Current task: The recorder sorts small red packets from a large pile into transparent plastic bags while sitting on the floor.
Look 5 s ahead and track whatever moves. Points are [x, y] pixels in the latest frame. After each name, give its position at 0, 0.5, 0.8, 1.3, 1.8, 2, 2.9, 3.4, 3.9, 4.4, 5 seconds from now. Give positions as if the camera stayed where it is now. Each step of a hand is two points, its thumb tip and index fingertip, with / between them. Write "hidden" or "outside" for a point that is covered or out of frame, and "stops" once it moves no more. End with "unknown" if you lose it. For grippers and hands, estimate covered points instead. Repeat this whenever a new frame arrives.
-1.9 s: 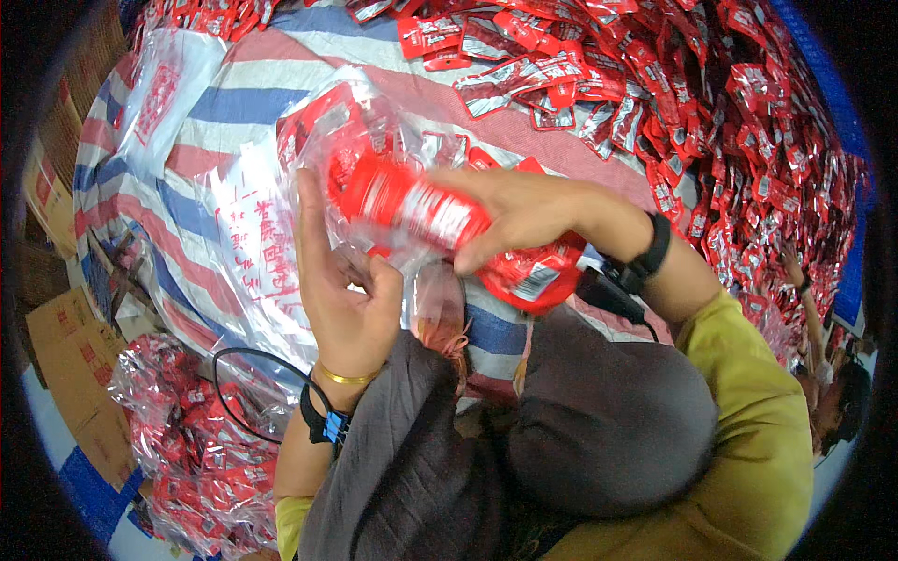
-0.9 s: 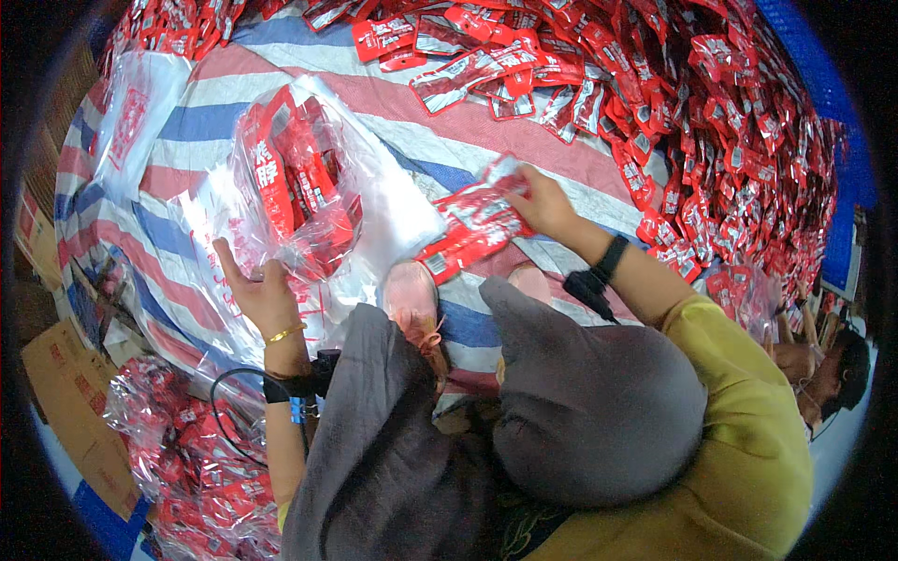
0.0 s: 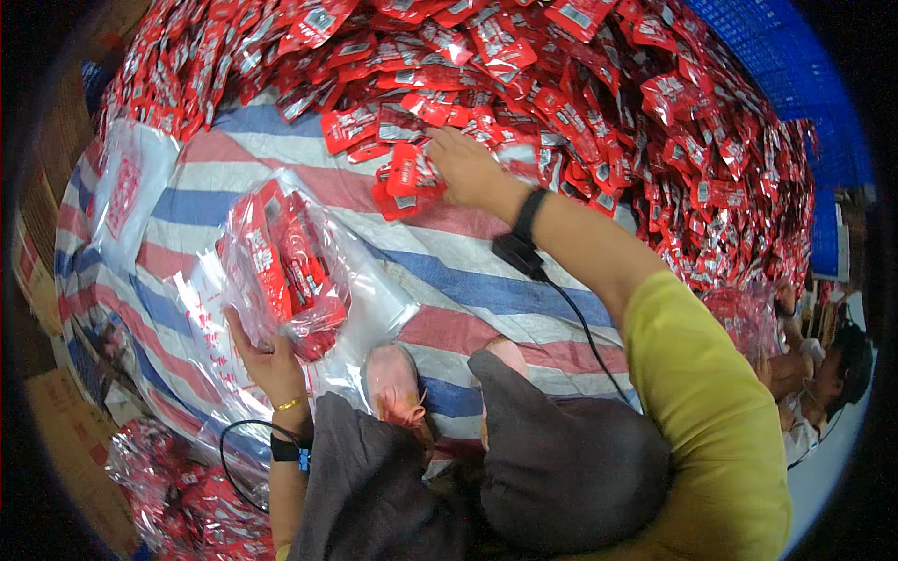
clear plastic bag with red print: [285, 273] [292, 271] [286, 273] [293, 269] [312, 265] [307, 273] [419, 216] [416, 242] [675, 462] [626, 520] hidden
bunch of red packets: [414, 180] [454, 166] [486, 183] [471, 246] [429, 234] [320, 284] hidden hidden hidden hidden hidden
left hand: [278, 340]/[231, 309] [282, 340]/[235, 312] [275, 343]/[230, 315] [283, 330]/[231, 291] [322, 328]/[263, 258] [370, 337]/[332, 246] [417, 329]/[408, 225] [369, 298]/[354, 239] [670, 433]/[684, 405] [374, 452]/[369, 432] [365, 496]/[355, 482]
right hand: [444, 185]/[432, 158] [475, 195]/[483, 156] [511, 208]/[503, 160] [477, 272]/[473, 217] [413, 249]/[414, 219] [358, 321]/[351, 263] [367, 290]/[360, 240] [482, 269]/[479, 251] [675, 480]/[672, 466] [632, 528]/[630, 528] [591, 462]/[596, 450]

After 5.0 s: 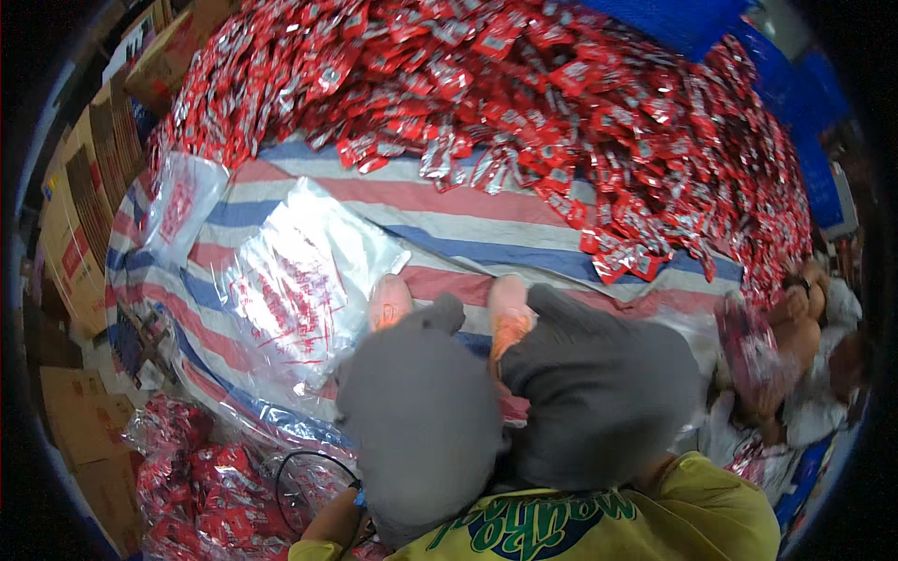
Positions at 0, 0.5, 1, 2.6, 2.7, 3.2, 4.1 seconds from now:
clear plastic bag with red print: hidden hidden hidden [275, 339] [273, 344] [299, 149] [488, 68]
left hand: [367, 444]/[360, 434] [365, 413]/[355, 408] [355, 389]/[344, 382] [293, 361]/[272, 373] [285, 379]/[274, 390] [231, 173]/[234, 147] [480, 36]/[477, 67]
right hand: [594, 406]/[599, 396] [608, 383]/[612, 379] [609, 364]/[613, 360] [613, 376]/[615, 371] [607, 366]/[609, 361] [601, 208]/[600, 202] [497, 99]/[492, 90]

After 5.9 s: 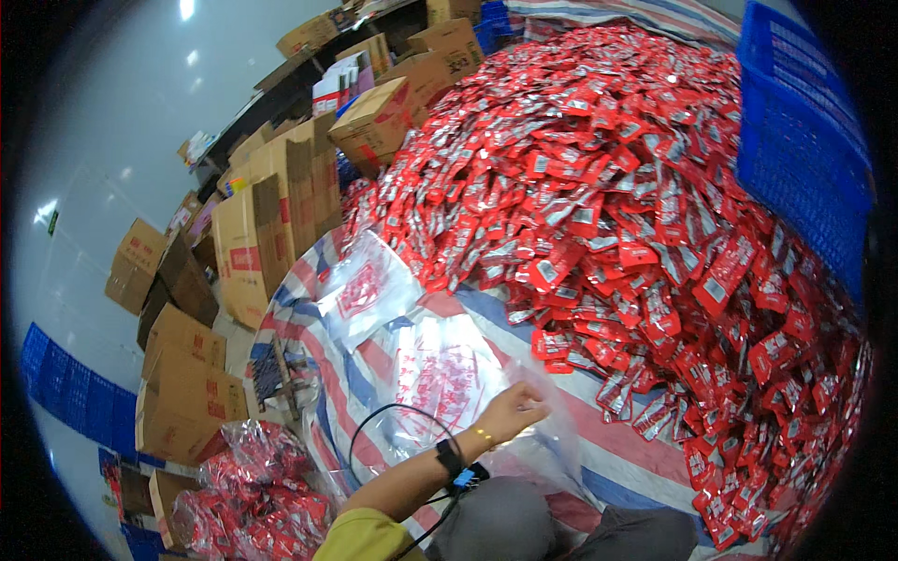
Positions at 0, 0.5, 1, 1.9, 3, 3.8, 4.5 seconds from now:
clear plastic bag with red print: [536, 432] [572, 478] outside [240, 436] [549, 419] [517, 434] [498, 414]
blue plastic crate: [803, 147] [747, 208] [595, 319] [275, 375] stops
left hand: [548, 413]/[537, 398] [615, 474]/[601, 395] outside [294, 428]/[293, 402] [486, 394]/[484, 392] [515, 385]/[525, 382] [525, 437]/[537, 418]

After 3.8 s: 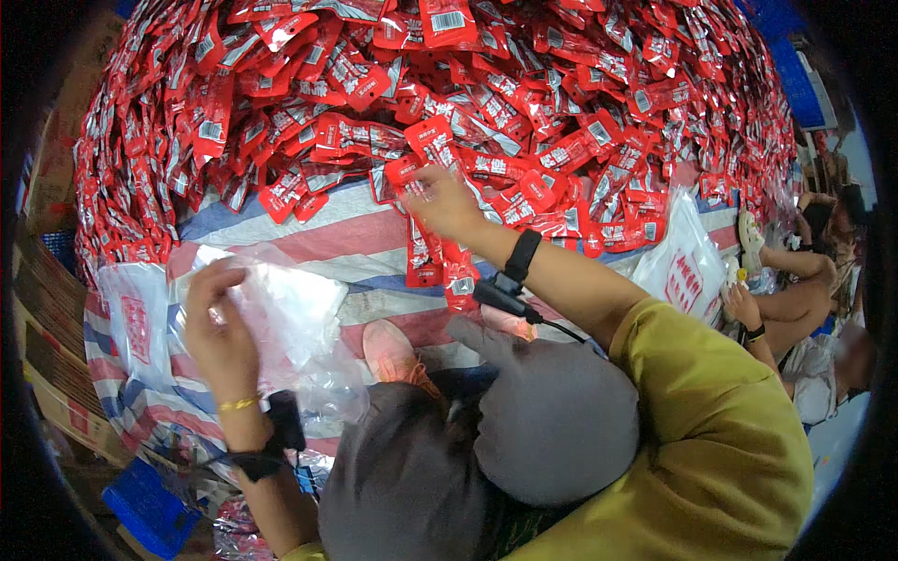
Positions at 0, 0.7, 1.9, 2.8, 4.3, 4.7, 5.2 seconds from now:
clear plastic bag with red print: [288, 344] [281, 325] [322, 287] [331, 276] [344, 257] [327, 256] [294, 288]
bunch of red packets: hidden [503, 223] [509, 261] [501, 241] [500, 218] [350, 244] [295, 290]
left hand: [224, 293]/[229, 278] [336, 316]/[325, 287] [315, 319]/[319, 288] [347, 323]/[316, 273] [350, 318]/[324, 271] [395, 335]/[385, 274] [272, 352]/[214, 334]
right hand: [402, 200]/[416, 176] [531, 205]/[491, 155] [517, 299]/[524, 236] [525, 264]/[525, 218] [500, 233]/[495, 203] [363, 275]/[347, 263] [328, 240]/[328, 209]

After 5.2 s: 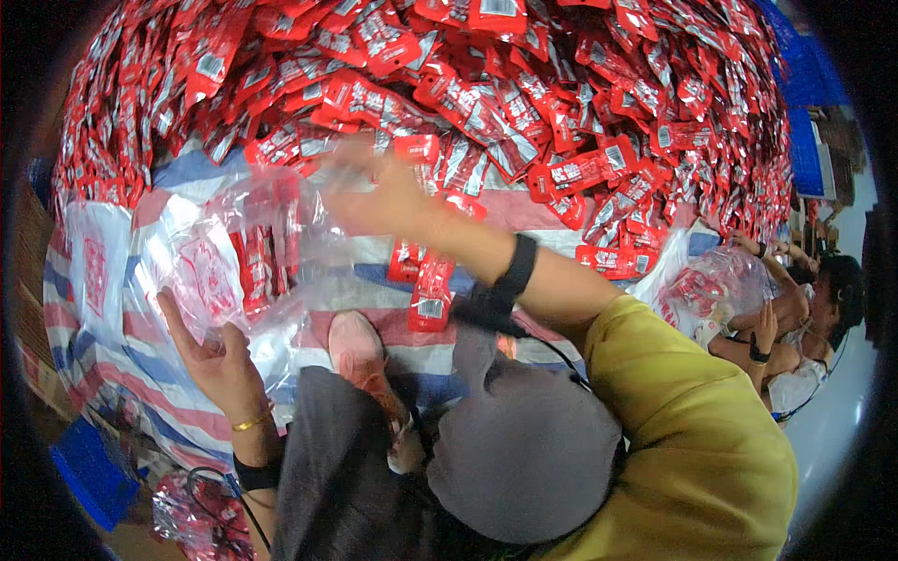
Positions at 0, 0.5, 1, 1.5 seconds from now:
clear plastic bag with red print: [267, 252] [281, 254] [293, 245] [299, 233]
bunch of red packets: [267, 255] [274, 259] [289, 247] [299, 233]
bunch of red packets: [425, 252] [420, 241] [461, 266] [417, 115]
left hand: [228, 327]/[162, 294] [259, 334]/[200, 295] [284, 325]/[232, 283] [294, 301]/[237, 262]
right hand: [319, 202]/[326, 166] [453, 238]/[413, 225] [471, 274]/[449, 257] [416, 170]/[440, 108]

